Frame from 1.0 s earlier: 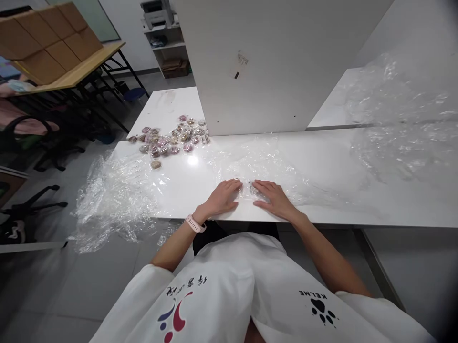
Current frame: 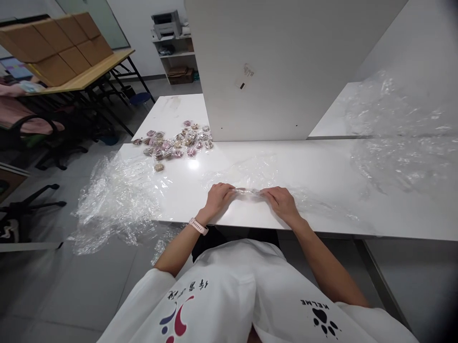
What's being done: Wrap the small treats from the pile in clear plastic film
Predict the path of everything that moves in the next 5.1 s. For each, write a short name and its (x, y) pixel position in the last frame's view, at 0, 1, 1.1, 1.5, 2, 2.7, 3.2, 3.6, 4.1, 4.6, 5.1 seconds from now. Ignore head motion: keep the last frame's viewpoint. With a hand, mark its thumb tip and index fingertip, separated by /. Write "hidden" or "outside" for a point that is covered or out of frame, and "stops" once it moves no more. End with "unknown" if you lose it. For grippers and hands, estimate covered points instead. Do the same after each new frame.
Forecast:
clear plastic film sheet: (256, 185) (268, 187) (270, 185) (270, 186) (259, 182) (256, 182) (256, 184) (256, 181) (270, 176) (311, 138) hidden
small pink wrapped treat: (236, 191) (245, 194) hidden hidden hidden hidden hidden hidden hidden hidden hidden
left hand: (233, 191)/(234, 192) (243, 182)/(242, 186) (259, 196)/(259, 191) (258, 214)/(263, 194) (257, 212)/(260, 197) (241, 193)/(247, 190) (248, 180)/(249, 178) (252, 179)/(251, 179) (235, 193)/(232, 181) (224, 205)/(223, 190) (225, 205)/(223, 190)
right hand: (267, 192)/(261, 193) (249, 206)/(244, 196) (251, 207)/(246, 198) (264, 207)/(257, 199) (261, 197)/(257, 190) (259, 201)/(252, 192) (261, 178)/(260, 183) (261, 184)/(259, 183) (276, 182)/(275, 173) (312, 129)/(315, 125) (366, 166)/(376, 164)

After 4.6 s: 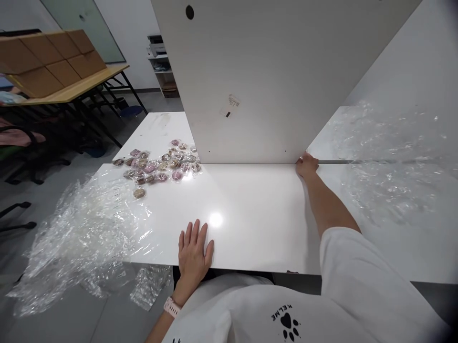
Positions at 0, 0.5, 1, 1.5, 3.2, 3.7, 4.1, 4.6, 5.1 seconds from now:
clear plastic film sheet: hidden (380, 199) (245, 214) (226, 223) (248, 239) outside (291, 287) (236, 253) (232, 215)
left hand: (209, 241)/(208, 224) (210, 242)/(208, 224) (206, 226)/(216, 214) (211, 229)/(210, 207) (172, 211)/(173, 210) (319, 341)/(312, 306) (210, 274)/(210, 267) (181, 244)/(174, 240) (172, 201)/(165, 198)
right hand: (300, 154)/(304, 149) (357, 197)/(367, 195) (224, 271)/(217, 260) (244, 217)/(248, 212) (393, 218)/(369, 210) unknown

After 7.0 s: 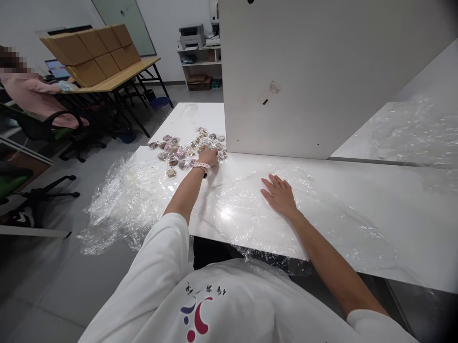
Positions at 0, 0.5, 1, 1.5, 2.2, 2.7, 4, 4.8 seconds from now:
clear plastic film sheet: (272, 212) (272, 212) (277, 211) (285, 216) (286, 210) (284, 200) (286, 204) (282, 205)
small pink wrapped treat: hidden hidden hidden (258, 228) (251, 224) (247, 214) (252, 212) (252, 210)
small purple wrapped treat: hidden hidden hidden (268, 226) (274, 224) (274, 224) (277, 215) hidden
left hand: (217, 165)/(217, 156) (219, 162)/(215, 153) (234, 174)/(235, 166) (258, 229)/(262, 212) (240, 256)/(253, 239) (246, 203)/(247, 201) (252, 216)/(257, 212) (216, 224)/(209, 205)
right hand: (264, 191)/(262, 181) (264, 191)/(263, 181) (262, 189)/(261, 178) (278, 201)/(270, 191) (282, 265)/(271, 247) (286, 207)/(286, 200) (284, 221)/(277, 211) (257, 227)/(251, 214)

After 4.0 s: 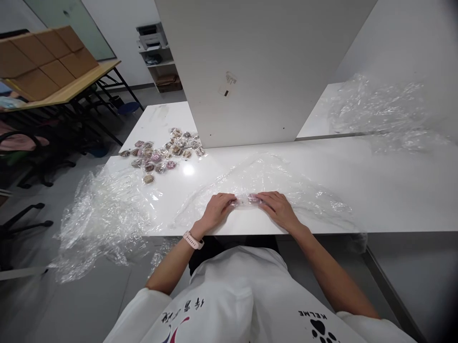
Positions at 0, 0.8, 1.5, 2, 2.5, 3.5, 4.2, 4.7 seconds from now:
clear plastic film sheet: (261, 188) (258, 189) (260, 190) (261, 189) (270, 190) (234, 180) (241, 186) (239, 188)
small pink wrapped treat: (234, 202) (234, 200) (234, 199) (233, 198) hidden hidden hidden (233, 188)
small purple wrapped treat: (254, 199) hidden hidden hidden hidden hidden hidden (245, 191)
left hand: (233, 205)/(237, 200) (198, 220)/(191, 204) (195, 191)/(187, 184) (226, 195)/(225, 195) (258, 219)/(259, 199) (242, 209)/(250, 207) (232, 201)/(235, 194) (229, 181)/(227, 180)
right hand: (262, 203)/(255, 196) (239, 215)/(232, 204) (242, 212)/(232, 201) (241, 212)/(233, 201) (258, 214)/(249, 211) (228, 201)/(227, 188) (255, 201)/(249, 193) (243, 197)/(242, 187)

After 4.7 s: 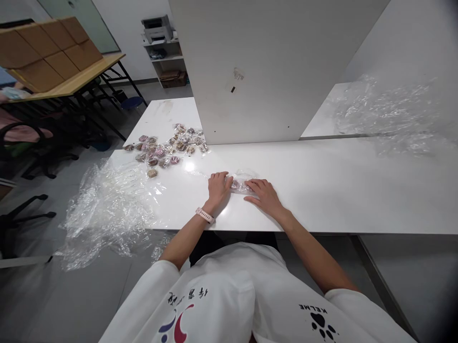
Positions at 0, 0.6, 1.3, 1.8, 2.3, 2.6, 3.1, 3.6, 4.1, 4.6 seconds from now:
clear plastic film sheet: (241, 185) (249, 186) (313, 125) (307, 136) (307, 136) (307, 136) (307, 136) hidden hidden hidden
clear plastic film sheet: hidden hidden hidden hidden (396, 132) (297, 185) (248, 199) (227, 189) (227, 188) (237, 191)
small pink wrapped treat: (235, 185) (246, 183) hidden hidden hidden hidden hidden hidden hidden hidden
left hand: (232, 177)/(230, 176) (249, 180)/(249, 179) (229, 207)/(230, 191) (230, 205)/(231, 189) (233, 205)/(230, 194) (207, 181)/(220, 184) (227, 199)/(226, 185) (179, 167)/(175, 157) (170, 171)/(167, 167) (209, 182)/(225, 175)
right hand: (246, 193)/(245, 183) (251, 201)/(255, 186) (314, 134)/(316, 124) unknown

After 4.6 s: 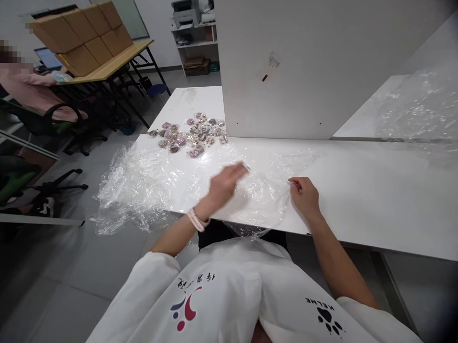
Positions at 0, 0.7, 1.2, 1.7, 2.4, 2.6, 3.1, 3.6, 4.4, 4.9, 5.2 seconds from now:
clear plastic film sheet: (254, 186) (267, 183) (266, 181) (266, 176) (267, 179) (267, 180) (269, 184) (268, 184) (275, 184) (288, 190) (297, 190)
small tan wrapped treat: hidden hidden (252, 200) (251, 196) (253, 189) (254, 190) (255, 188) (253, 190) (254, 190) hidden hidden
small brown wrapped treat: hidden (270, 205) (277, 201) (273, 194) (276, 191) (275, 192) (279, 191) hidden hidden hidden (278, 196)
left hand: (229, 174)/(245, 168) (267, 214)/(270, 191) (245, 237)/(253, 213) (250, 185)/(249, 187) (248, 190)/(248, 190) (243, 187)/(243, 183) (253, 187)/(254, 185) (219, 183)/(204, 169) (218, 181)/(218, 179) (271, 212)/(274, 194) (270, 214)/(276, 196)
right hand: (294, 186)/(289, 181) (268, 209)/(266, 197) (287, 240)/(280, 218) (268, 185)/(271, 187) (282, 192)/(277, 190) (280, 188)/(283, 184) (283, 191)/(278, 191) (267, 202)/(259, 191) (262, 203)/(255, 192) (276, 210)/(268, 204) (304, 209)/(304, 205)

